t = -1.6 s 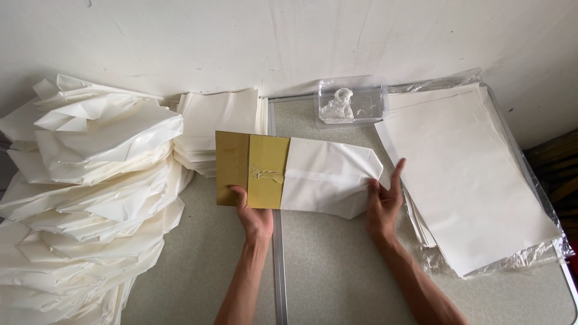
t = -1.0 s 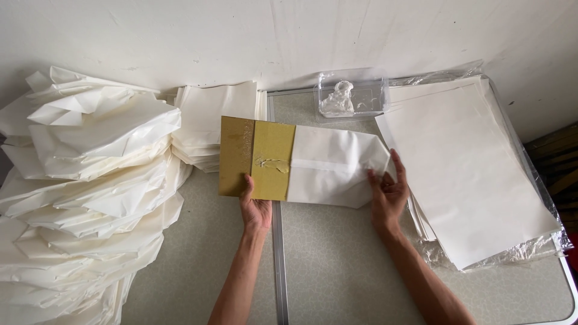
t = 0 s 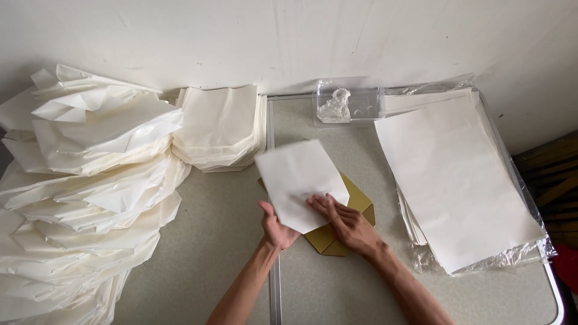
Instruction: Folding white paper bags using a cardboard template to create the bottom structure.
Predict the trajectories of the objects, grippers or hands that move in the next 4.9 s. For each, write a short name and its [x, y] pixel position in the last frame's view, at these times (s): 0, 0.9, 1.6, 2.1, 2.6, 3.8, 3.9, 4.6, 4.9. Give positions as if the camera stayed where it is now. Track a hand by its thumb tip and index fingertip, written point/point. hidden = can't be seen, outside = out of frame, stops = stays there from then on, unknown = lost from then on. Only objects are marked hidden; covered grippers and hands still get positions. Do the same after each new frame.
gold cardboard template: [336, 217] [340, 169] stops
white paper bag: [302, 185] [316, 176] [319, 178] [325, 173] [332, 160] [308, 164] [309, 166] stops
left hand: [263, 201]/[298, 184] [303, 197]/[271, 175] [319, 207]/[291, 174] [300, 195]/[289, 177] [299, 197]/[288, 176] [326, 216]/[329, 204] [334, 224]/[333, 206] [334, 222]/[331, 198] [333, 223]/[331, 200]
right hand: [332, 213]/[324, 194] [350, 190]/[377, 158] [333, 206]/[373, 156] [355, 189]/[392, 152] [362, 185]/[396, 155] [351, 186]/[348, 170] [350, 188]/[344, 174] [354, 195]/[342, 175] [346, 203]/[335, 184]

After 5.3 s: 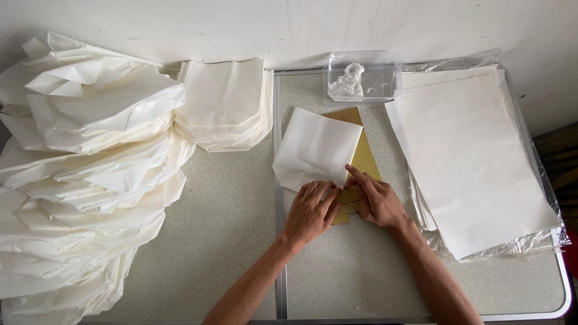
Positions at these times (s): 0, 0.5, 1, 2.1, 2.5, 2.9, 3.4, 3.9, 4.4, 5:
left hand: [338, 204]/[341, 190] [338, 203]/[342, 193] [338, 203]/[340, 192] [343, 222]/[336, 194] [346, 224]/[337, 194] [344, 213]/[336, 196] [341, 209]/[336, 196] [343, 212]/[336, 197] [345, 223]/[340, 187] [347, 222]/[336, 195]
right hand: [360, 186]/[348, 166] [363, 181]/[355, 155] [363, 181]/[353, 157] [350, 181]/[340, 159] [352, 184]/[343, 160] [350, 187]/[345, 160] [356, 174]/[358, 143] [357, 171]/[357, 142] [358, 175]/[360, 146] [354, 208]/[358, 163]

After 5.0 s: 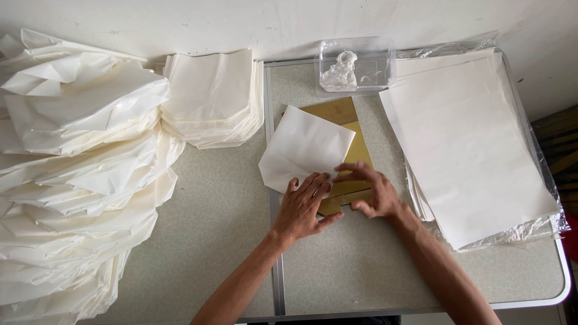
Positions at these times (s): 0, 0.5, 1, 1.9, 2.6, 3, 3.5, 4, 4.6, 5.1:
left hand: [343, 217]/[331, 189] [341, 218]/[328, 194] [340, 219]/[330, 191] [344, 217]/[328, 173] [342, 215]/[330, 190] [342, 214]/[330, 189] [337, 217]/[330, 191] [334, 217]/[329, 192] [332, 216]/[328, 196] [330, 216]/[325, 199]
right hand: [349, 202]/[352, 156] [344, 196]/[358, 135] [351, 180]/[367, 136] [355, 189]/[353, 150] [349, 198]/[349, 149] [351, 189]/[337, 154] [368, 171]/[359, 131] [362, 179]/[352, 138] [356, 192]/[346, 146] [358, 188]/[355, 140]

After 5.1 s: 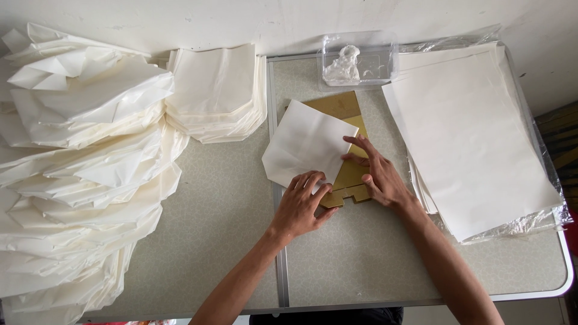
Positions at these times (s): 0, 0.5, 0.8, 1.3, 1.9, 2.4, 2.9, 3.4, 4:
right hand: [362, 180]/[359, 133] [365, 164]/[368, 120] [364, 168]/[365, 125] [362, 171]/[351, 135] [358, 190]/[344, 149] [373, 167]/[352, 133] [377, 185]/[355, 139] [352, 169]/[350, 130] [347, 214]/[340, 161]

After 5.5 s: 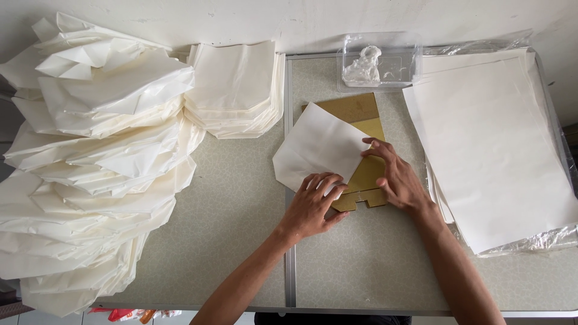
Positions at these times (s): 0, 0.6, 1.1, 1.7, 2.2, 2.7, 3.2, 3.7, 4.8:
white paper bag: [322, 149] [323, 139] [323, 140] [327, 138] [326, 139] [324, 139] [325, 141] [325, 143] [325, 147]
left hand: [346, 212]/[348, 189] [350, 213]/[343, 181] [350, 214]/[338, 187] [351, 214]/[334, 189] [349, 213]/[334, 186] [347, 215]/[335, 186] [347, 212]/[337, 189] [338, 209]/[334, 191] [336, 206]/[328, 198]
right hand: [380, 183]/[373, 139] [369, 195]/[358, 156] [355, 198]/[337, 171] [358, 206]/[340, 173] [353, 217]/[333, 180] [360, 210]/[339, 169] [363, 214]/[343, 168] [365, 205]/[353, 159] [393, 185]/[382, 142]

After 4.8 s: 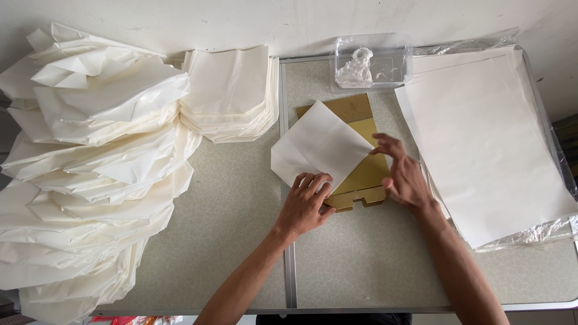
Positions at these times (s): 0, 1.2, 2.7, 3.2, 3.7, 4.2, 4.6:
white paper bag: [321, 149] [319, 149] [333, 171] [336, 157] [321, 142] stops
left hand: [334, 207]/[326, 199] [333, 205]/[330, 174] [325, 198]/[321, 176] [321, 207]/[331, 198] [328, 196]/[329, 176] [325, 192]/[333, 186] [324, 192]/[333, 189]
right hand: [388, 185]/[376, 142] [384, 168]/[386, 132] [380, 156]/[395, 129] [384, 155]/[395, 129] [369, 171]/[362, 155] [357, 216]/[335, 178] [357, 208]/[341, 165]

